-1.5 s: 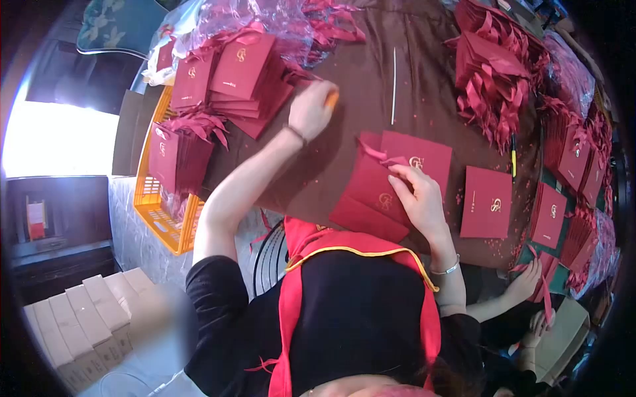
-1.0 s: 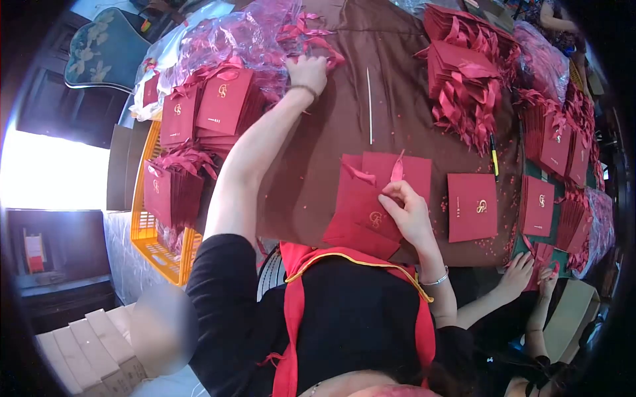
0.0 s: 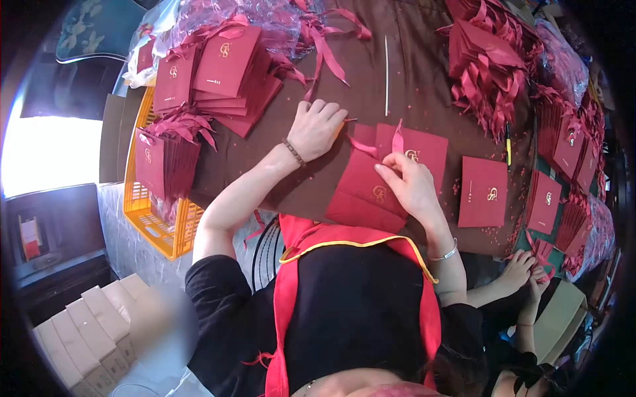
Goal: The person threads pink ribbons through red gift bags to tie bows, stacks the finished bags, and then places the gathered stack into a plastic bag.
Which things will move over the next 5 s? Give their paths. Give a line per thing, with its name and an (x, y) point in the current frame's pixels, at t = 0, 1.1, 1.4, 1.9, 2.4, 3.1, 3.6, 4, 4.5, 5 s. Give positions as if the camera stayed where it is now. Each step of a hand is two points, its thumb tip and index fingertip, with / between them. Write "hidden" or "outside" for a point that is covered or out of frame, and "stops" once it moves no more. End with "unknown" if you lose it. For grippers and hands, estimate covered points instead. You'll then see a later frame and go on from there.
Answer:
red gift bag with gold logo: (370, 194) (371, 204) (371, 205) (367, 206) (365, 209) (357, 212) (342, 213) (342, 213) (344, 214) (350, 212)
pink ribbon: (318, 67) (334, 130) (335, 130) (334, 131) (335, 131) (332, 132) (330, 125) (329, 131) (329, 138) (321, 171)
left hand: (340, 127)/(343, 114) (358, 178)/(361, 170) (358, 178)/(363, 170) (352, 180)/(358, 172) (354, 182)/(359, 175) (356, 179)/(359, 169) (340, 183)/(337, 178) (336, 181)/(334, 180) (338, 201)/(336, 202) (323, 117)/(313, 112)
right hand: (380, 170)/(387, 166) (379, 174)/(382, 161) (376, 180)/(378, 165) (374, 182)/(374, 168) (372, 188)/(373, 170) (368, 191)/(373, 178) (355, 203)/(358, 195) (357, 203)/(359, 192) (351, 212)/(352, 206) (359, 199)/(360, 188)

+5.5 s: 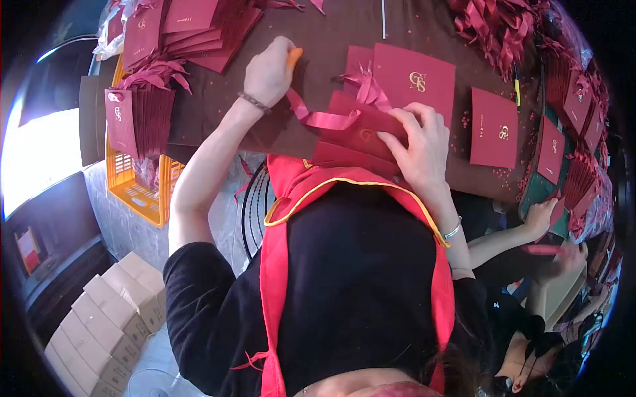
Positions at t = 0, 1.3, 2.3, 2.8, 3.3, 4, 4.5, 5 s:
red gift bag with gold logo: (358, 139) (356, 139) (358, 145) (344, 148) (345, 144) (342, 138) (350, 119) (355, 116)
pink ribbon: (316, 119) (345, 78) (337, 84) (313, 146) (316, 140) (346, 112) (368, 93) (382, 87)
left hand: (294, 53)/(290, 49) (353, 114)/(360, 103) (373, 124)/(368, 101) (358, 108)/(359, 102) (366, 109)/(364, 111) (344, 9)/(354, 15) (290, 12)/outside (335, 88)/(345, 76)
right hand: (384, 135)/(392, 112) (383, 114)/(384, 102) (384, 127)/(387, 110) (378, 130)/(377, 117) (382, 130)/(386, 116) (380, 139)/(385, 122) (395, 127)/(410, 93) (400, 115)/(413, 95)

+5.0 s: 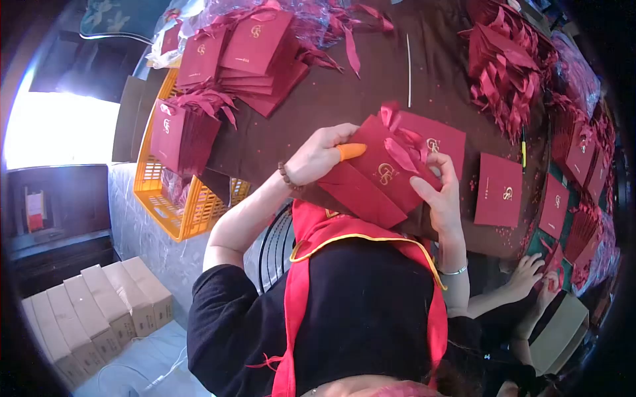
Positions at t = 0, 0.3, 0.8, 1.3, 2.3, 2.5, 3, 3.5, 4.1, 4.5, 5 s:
red gift bag with gold logo: (376, 175) (380, 171) (327, 97) (297, 76) hidden hidden hidden hidden hidden hidden hidden
red gift bag with gold logo: (499, 191) (499, 191) (499, 191) (499, 191) (469, 173) (433, 169) (421, 194) (409, 183) (402, 184) stops
pink ribbon: (399, 152) (408, 145) (347, 71) (316, 42) hidden hidden hidden hidden hidden hidden hidden
pink ribbon: (352, 52) (352, 52) (352, 52) (352, 52) (352, 52) (352, 52) (344, 34) (356, 64) (353, 112) (352, 118) (354, 113)
left hand: (362, 149)/(371, 140) (368, 163)/(376, 122) (312, 111)/(322, 67) (276, 87)/(263, 42) (401, 110)/(406, 93) (426, 146)/(429, 124) (352, 70)/(359, 67) (395, 104)/(399, 91) (380, 153)/(383, 146) (374, 166)/(380, 155) (389, 162)/(393, 157)
right hand: (412, 177)/(424, 161) (421, 161)/(429, 155) (460, 165)/(464, 159) (468, 174)/(479, 164) (490, 177)/(502, 169) (453, 162)/(461, 146) (433, 167)/(437, 154) (427, 159)/(426, 146) (417, 158)/(410, 151) (411, 161)/(406, 150) (408, 162)/(405, 150)

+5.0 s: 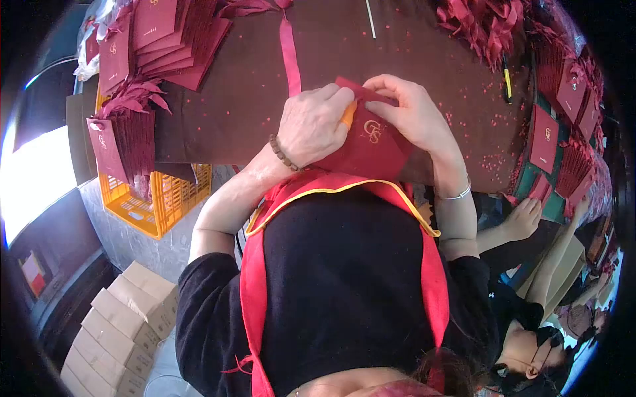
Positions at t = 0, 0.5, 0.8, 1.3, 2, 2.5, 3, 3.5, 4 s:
red gift bag with gold logo: (366, 134) (368, 141) (367, 145) (352, 153) (339, 154) (352, 149) (361, 146) (347, 134) (345, 138)
pink ribbon: (290, 60) (293, 60) (294, 56) (301, 107) (297, 105) (287, 51) (319, 82) (310, 84) (318, 89)
left hand: (344, 110)/(349, 101) (355, 109)/(351, 106) (354, 116)/(346, 110) (338, 101)/(342, 104) (346, 113)/(351, 119) (355, 81)/(364, 62) (302, 18)/(286, 14) (346, 112)/(351, 99) (336, 121)/(338, 110)
right hand: (369, 104)/(364, 90) (373, 110)/(368, 94) (370, 113)/(366, 94) (345, 126)/(357, 107) (342, 121)/(350, 112) (366, 124)/(373, 105) (394, 138)/(396, 127) (365, 115)/(371, 96) (371, 123)/(380, 108)

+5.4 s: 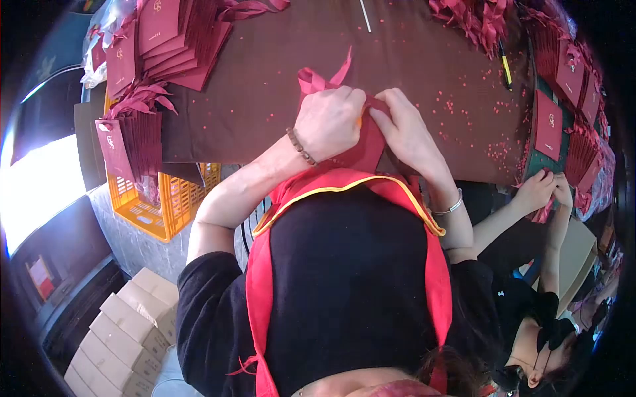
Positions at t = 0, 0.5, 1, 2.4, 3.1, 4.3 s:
red gift bag with gold logo: (350, 134) (349, 135) (350, 135) (344, 131) (345, 125) (339, 146)
pink ribbon: (314, 80) (317, 81) (313, 80) (317, 74) (330, 70) (339, 134)
left hand: (358, 110)/(354, 105) (353, 115)/(351, 110) (360, 108)/(354, 105) (365, 105)/(361, 103) (366, 113)/(373, 106) (357, 113)/(357, 112)
right hand: (375, 112)/(378, 100) (375, 110)/(380, 99) (375, 110)/(379, 101) (386, 105)/(378, 94) (389, 109)/(389, 100) (374, 131)/(375, 120)

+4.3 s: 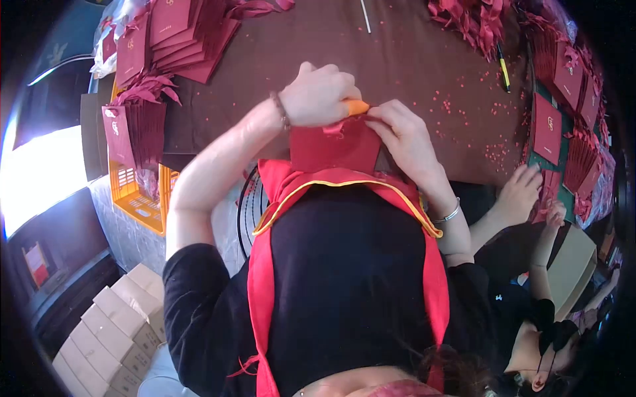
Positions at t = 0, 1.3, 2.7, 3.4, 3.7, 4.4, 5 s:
red gift bag with gold logo: (336, 139) (338, 130) (336, 99) (349, 117) (349, 114) (344, 116) (340, 122)
pink ribbon: (336, 127) (351, 133) (380, 17) (369, 44) (370, 45) (363, 38) (358, 55)
pink ribbon: hidden hidden outside outside (273, 14) (265, 61) (275, 102)
left hand: (354, 107)/(355, 107) (329, 171)/(342, 160) (358, 63)/(378, 56) outside (272, 40)/(277, 31) (275, 27)/(271, 27) (306, 98)/(315, 86)
right hand: (371, 124)/(371, 114) (374, 119)/(376, 113) (387, 81)/(393, 64) (380, 107)/(385, 90) (382, 104)/(386, 87) (367, 88)/(365, 73) (350, 95)/(353, 84)

